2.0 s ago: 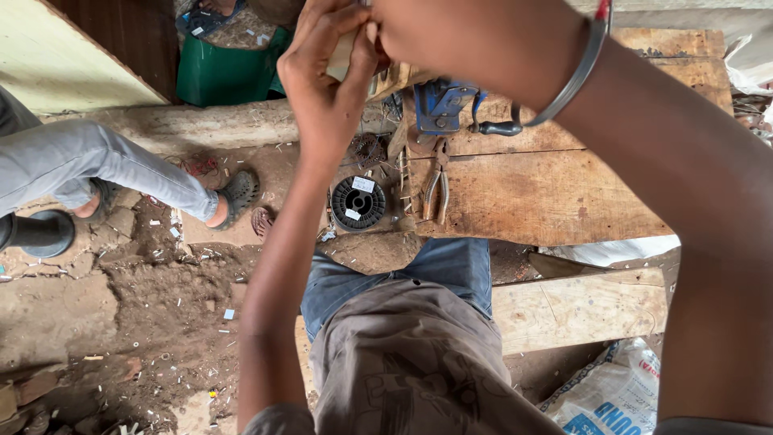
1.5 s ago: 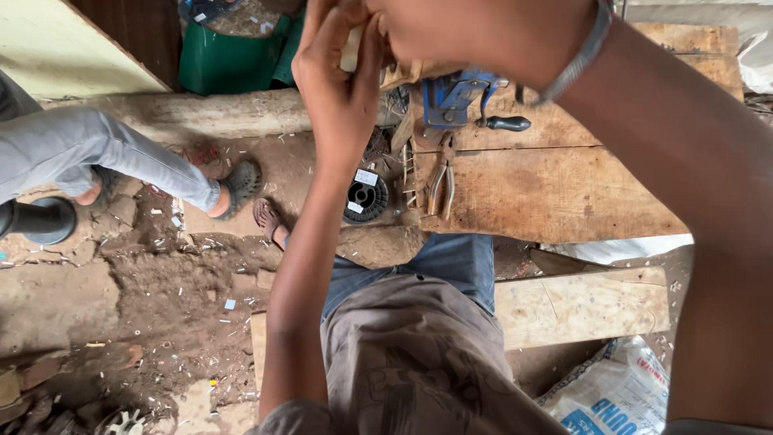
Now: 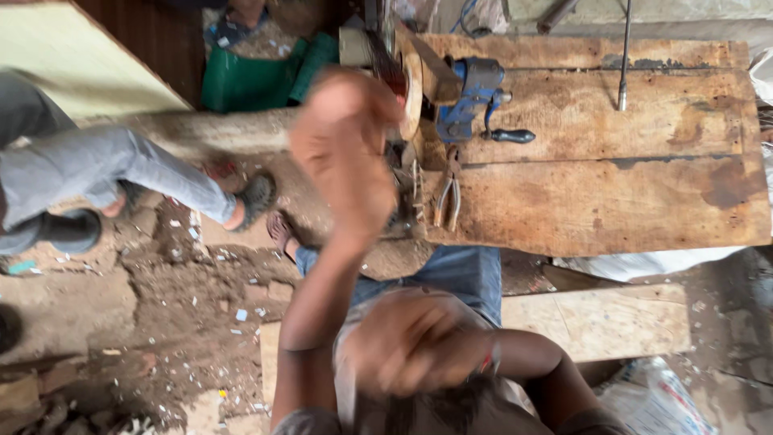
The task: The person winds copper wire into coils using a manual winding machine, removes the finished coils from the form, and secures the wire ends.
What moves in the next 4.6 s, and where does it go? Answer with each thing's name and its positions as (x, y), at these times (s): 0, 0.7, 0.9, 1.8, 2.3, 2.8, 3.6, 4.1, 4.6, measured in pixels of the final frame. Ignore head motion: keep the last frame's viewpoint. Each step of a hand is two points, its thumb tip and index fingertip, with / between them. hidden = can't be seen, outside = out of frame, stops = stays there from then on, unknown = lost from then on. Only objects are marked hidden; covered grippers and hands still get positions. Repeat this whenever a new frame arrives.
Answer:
copper wire coil: (389, 75) (386, 97) (389, 87) (387, 41) (363, 57) (330, 70) (408, 233) (417, 228) (413, 228)
wooden winding form with two cylinders: (408, 82) (408, 85) (415, 78) (411, 52) (407, 43) (398, 92) stops
left hand: (369, 103)/(385, 73) (382, 122)/(385, 136) (366, 96)/(360, 91) outside/(393, 6) outside outside (403, 217)/(405, 213) (415, 220)/(412, 216) (399, 212)/(420, 200)
right hand: (478, 245)/(467, 243) (458, 126)/(455, 129) (423, 156)/(418, 151) (378, 125)/(357, 123) (376, 125)/(361, 128) (344, 131)/(335, 122) (414, 218)/(415, 212) (426, 202)/(430, 206) (439, 202)/(423, 192)

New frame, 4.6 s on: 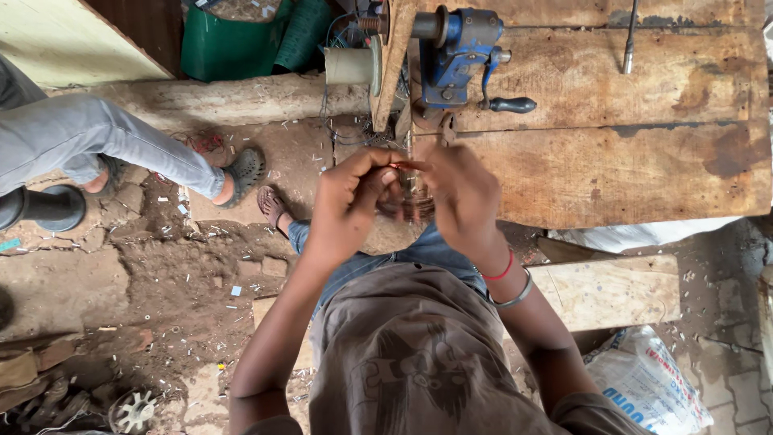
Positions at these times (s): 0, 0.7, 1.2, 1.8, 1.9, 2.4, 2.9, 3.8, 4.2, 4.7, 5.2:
copper wire coil: (403, 193) (384, 194) (395, 180) (342, 152) (345, 188) outside hidden hidden hidden hidden hidden
copper wire coil: hidden hidden hidden hidden hidden hidden hidden hidden hidden (369, 37) (381, 66)
blue winder crank with black handle: (512, 105) (512, 105) (512, 105) (512, 105) (512, 105) (512, 105) (512, 105) (532, 113) (567, 64) outside (513, 108)
wooden winding form with two cylinders: (386, 48) (386, 48) (386, 48) (386, 48) (386, 48) (386, 48) (393, 23) (388, 45) (399, 49) (396, 53) (390, 50)
left hand: (389, 177)/(411, 163) (375, 195)/(401, 182) (351, 186)/(340, 162) (373, 203)/(381, 203) (367, 219)/(374, 221) (178, 130)/(173, 133) (304, 53)/(311, 20) (375, 211)/(385, 228) stops
right hand: (432, 164)/(415, 153) (417, 178)/(410, 194) (432, 194)/(426, 189) (413, 188)/(401, 192) (398, 201)/(389, 200) (425, 222)/(418, 222) (510, 122)/(507, 122) (497, 99)/(505, 111) (557, 7)/(563, 46) outside (493, 109)/(498, 100)

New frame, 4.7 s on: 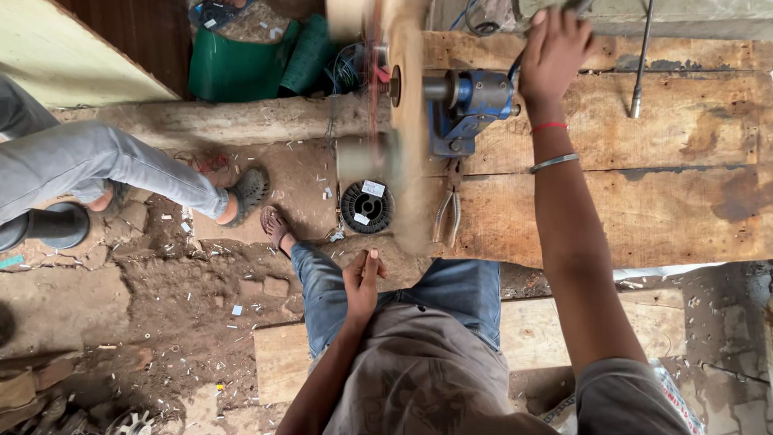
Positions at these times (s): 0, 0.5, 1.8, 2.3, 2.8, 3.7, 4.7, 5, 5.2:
copper wire coil: (374, 85) (387, 114) (379, 108) (375, 85) (389, 102) (376, 81) (382, 101) (384, 104) (381, 95)
blue winder crank with black handle: (558, 17) (518, 153) (530, 170) (594, 43) (522, 147) (531, 95) (536, 85) (533, 166) (582, 157)
wooden winding form with two cylinders: (401, 91) (395, 87) (400, 94) (406, 87) (410, 84) (408, 76) (408, 85) stops
right hand: (540, 26)/(542, 19) (497, 154)/(503, 146) (508, 172)/(511, 171) (580, 51)/(571, 34) (503, 149)/(504, 146) (507, 90)/(509, 78) (516, 77)/(516, 68) (519, 169)/(514, 166) (567, 146)/(561, 143)

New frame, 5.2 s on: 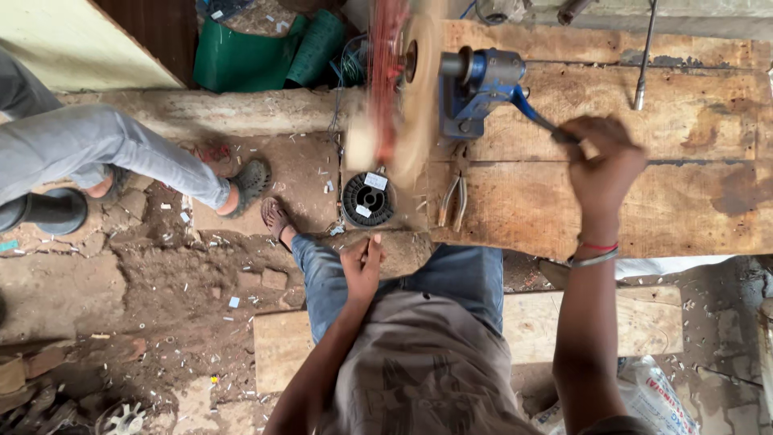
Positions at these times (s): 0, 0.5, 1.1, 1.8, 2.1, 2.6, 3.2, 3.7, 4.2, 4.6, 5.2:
copper wire coil: (384, 79) (386, 62) (399, 58) (392, 69) (394, 76) (387, 80) (389, 82) (394, 81) (393, 73) (384, 72) (391, 59)
blue winder crank with black handle: (582, 139) (538, 58) (603, 101) (526, 148) (603, 104) (531, 92) (610, 48) (526, 119) (615, 52) (524, 102) (614, 50)
wooden winding form with two cylinders: (411, 73) (412, 65) (414, 63) (413, 65) (418, 66) (415, 69) (417, 63) (418, 69) (421, 65) (410, 66) (418, 59)
right hand: (568, 127)/(562, 123) (523, 54)/(526, 43) (591, 93)/(584, 87) (518, 144)/(516, 138) (591, 98)/(580, 94) (511, 80)/(512, 75) (603, 45)/(588, 35) (508, 113)/(512, 116) (602, 50)/(592, 41) (509, 90)/(513, 92) (602, 52)/(591, 36)

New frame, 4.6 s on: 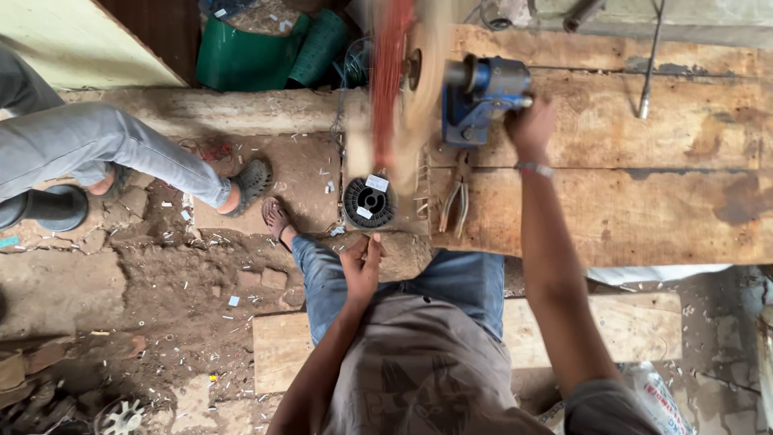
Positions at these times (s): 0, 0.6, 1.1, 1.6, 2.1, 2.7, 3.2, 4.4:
copper wire coil: (386, 82) (394, 69) (400, 87) (403, 82) (406, 61) (396, 75) (402, 96) hidden
blue winder crank with black handle: (527, 115) (617, 70) (532, 130) (616, 63) (525, 133) (588, 30) (533, 127) hidden
wooden winding form with two cylinders: (413, 75) (421, 71) (425, 74) (426, 70) (422, 74) (424, 79) (430, 88) (447, 87)
left hand: (377, 236)/(381, 253) (379, 236)/(382, 254) (381, 238)/(383, 256) (373, 234)/(378, 253) (382, 236)/(384, 255) (384, 210)/(392, 238) (386, 189)/(382, 214) (433, 66)/(431, 62)
right hand: (511, 102)/(515, 104) (605, 71)/(594, 56) (511, 127)/(516, 128) (613, 60)/(596, 47) (507, 129)/(510, 132) (579, 27)/(571, 16) (511, 130)/(510, 126) (475, 82)/(489, 43)

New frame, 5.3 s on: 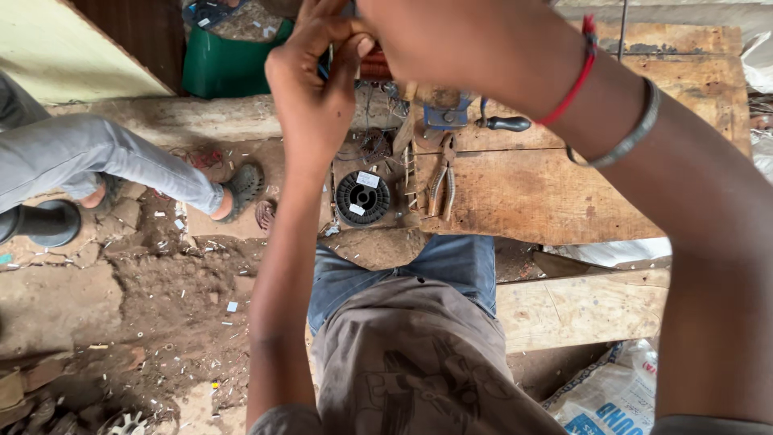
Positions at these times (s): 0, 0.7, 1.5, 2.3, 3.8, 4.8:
copper wire coil: (374, 63) (375, 62) (380, 93) (374, 72) (327, 44) (416, 223)
wooden winding form with two cylinders: (405, 79) (406, 79) (404, 85) (398, 69) (391, 58) (391, 58)
left hand: (349, 48)/(360, 29) (352, 44)/(356, 28) (363, 120)/(376, 134) (365, 106)/(367, 116) outside (406, 209)/(404, 205)

